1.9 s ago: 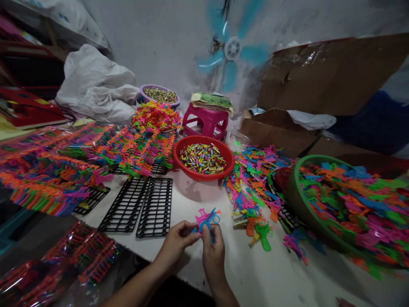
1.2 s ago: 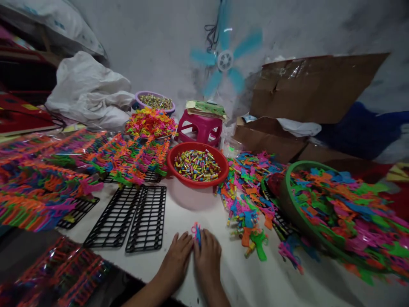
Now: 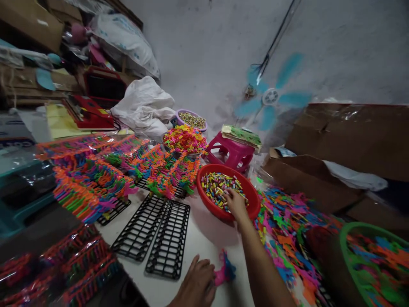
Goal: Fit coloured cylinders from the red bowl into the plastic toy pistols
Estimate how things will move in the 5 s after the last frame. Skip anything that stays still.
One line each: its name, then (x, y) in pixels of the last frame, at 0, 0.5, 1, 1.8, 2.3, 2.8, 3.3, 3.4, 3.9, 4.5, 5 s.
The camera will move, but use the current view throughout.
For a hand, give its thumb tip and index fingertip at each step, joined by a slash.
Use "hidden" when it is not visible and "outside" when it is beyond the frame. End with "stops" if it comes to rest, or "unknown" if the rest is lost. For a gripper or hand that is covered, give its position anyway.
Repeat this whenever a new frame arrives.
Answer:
pink and blue toy pistol: (224, 269) (224, 269) (224, 269) (235, 277) (232, 278) (233, 286) (251, 258) stops
pink and blue toy pistol: outside outside outside outside outside outside outside outside (268, 283) hidden hidden
few coloured cylinders: (227, 195) (223, 293) (207, 277) (215, 284) (217, 288) (217, 302) (208, 280) (209, 281) (206, 283) (209, 288) (210, 289)
left hand: (213, 287)/(219, 275) (224, 300)/(226, 285) (217, 287)/(214, 282) (226, 292)/(224, 291) (227, 293)/(222, 301) outside (216, 285)/(215, 272) (216, 286)/(216, 272) (219, 284)/(216, 285) (220, 291)/(218, 289) (220, 293)/(218, 291)
right hand: (225, 195)/(223, 192) (231, 291)/(226, 285) (236, 268)/(236, 263) (236, 284)/(232, 281) (236, 282)/(236, 296) (236, 287)/(231, 297) outside outside outside (365, 290)/(369, 299) outside

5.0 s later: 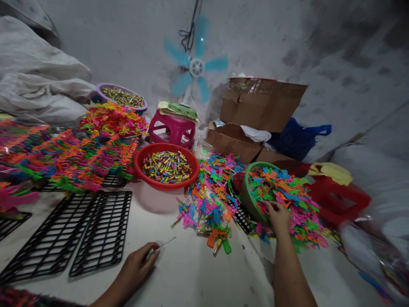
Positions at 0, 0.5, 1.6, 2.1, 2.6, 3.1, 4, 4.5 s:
pink and blue toy pistol: (271, 207) (157, 245) (163, 239) (164, 241) (166, 241) (209, 204) hidden hidden
left hand: (159, 251)/(160, 250) (152, 242)/(156, 239) (151, 243)/(157, 251) (156, 245)/(156, 260) (158, 251)/(161, 258) (151, 251)/(155, 234) (181, 231)/(185, 227) (157, 233)/(157, 218)

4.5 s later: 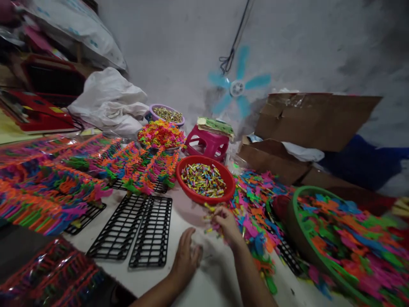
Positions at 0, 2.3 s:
handful of coloured cylinders: (213, 218) (200, 243)
left hand: (197, 246)/(197, 230) (213, 236)/(212, 231)
right hand: (213, 214)/(213, 214) (283, 279)/(267, 265)

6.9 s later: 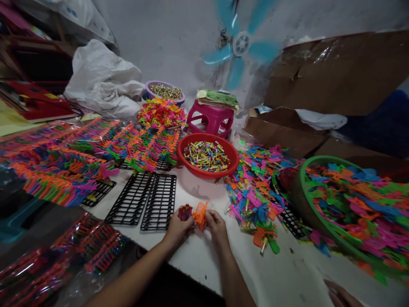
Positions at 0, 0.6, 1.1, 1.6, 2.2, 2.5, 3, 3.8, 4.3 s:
orange toy pistol: (201, 215) (202, 214) (200, 239) (201, 229) (198, 234) (194, 235) (196, 234) (201, 235) (208, 229)
handful of coloured cylinders: (185, 212) (185, 219) (182, 219) (173, 225) (171, 227) (170, 227) (170, 227) (181, 227) (185, 222)
left hand: (198, 214)/(192, 210) (199, 224)/(196, 220) (200, 231)/(198, 228) (193, 225)/(190, 225) (192, 228)/(188, 227) (191, 231)/(187, 228) (191, 233)/(187, 230) (199, 231)/(196, 229) (201, 230)/(195, 227)
right hand: (206, 216)/(204, 217) (213, 218)/(213, 220) (213, 230)/(207, 234) (219, 234)/(212, 234) (203, 240)/(205, 237) (203, 244)/(200, 239) (206, 240)/(204, 238) (205, 231)/(202, 231) (213, 218)/(210, 217)

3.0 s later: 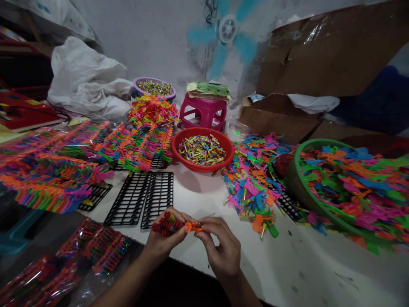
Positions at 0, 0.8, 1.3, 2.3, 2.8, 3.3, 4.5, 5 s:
orange toy pistol: (193, 227) (199, 227) (206, 221) (207, 211) (211, 201) (226, 194) hidden hidden
handful of coloured cylinders: (166, 223) (178, 222) (183, 217) (187, 220) (197, 218) (188, 215) (184, 217) (178, 214)
left hand: (187, 226)/(183, 224) (196, 224)/(193, 222) (199, 223)/(194, 221) (202, 224)/(198, 220) (203, 221)/(203, 217) (194, 215)/(193, 212) (192, 214)/(193, 211) (187, 211)/(186, 208)
right hand: (203, 232)/(200, 230) (201, 223)/(199, 224) (210, 210)/(207, 209) (206, 213)/(208, 224) (214, 204)/(214, 210) unknown

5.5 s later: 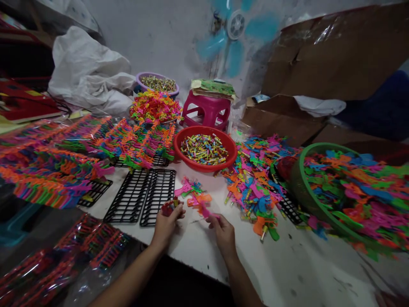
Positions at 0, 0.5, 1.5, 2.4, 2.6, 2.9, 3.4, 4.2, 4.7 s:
handful of coloured cylinders: (170, 207) (186, 216) (193, 226) (181, 214) (181, 214) (186, 210) (184, 210) (192, 220) (178, 208)
thin metal rod: (194, 222) hidden hidden (201, 220) (204, 218) (208, 217) hidden hidden (204, 219)
pink toy pistol: (204, 211) (207, 230) (218, 220) (250, 207) (250, 207) hidden hidden hidden hidden
orange and green toy pistol: (203, 200) (203, 200) (203, 200) (208, 194) (216, 194) (226, 197) (205, 210) (215, 214) (241, 197)
left hand: (181, 205)/(181, 202) (200, 218)/(196, 219) (204, 229)/(205, 222) (194, 216)/(188, 213) (192, 213)/(187, 210) (199, 210)/(195, 206) (200, 210)/(195, 206) (205, 223)/(204, 220) (192, 211)/(187, 205)
right hand: (211, 215)/(208, 217) (200, 223)/(197, 229) (211, 214)/(211, 225) (212, 203)/(213, 205) (229, 198)/(231, 200) (232, 204)/(234, 205) (204, 215)/(202, 210) (210, 211)/(210, 221) (248, 194)/(256, 193)

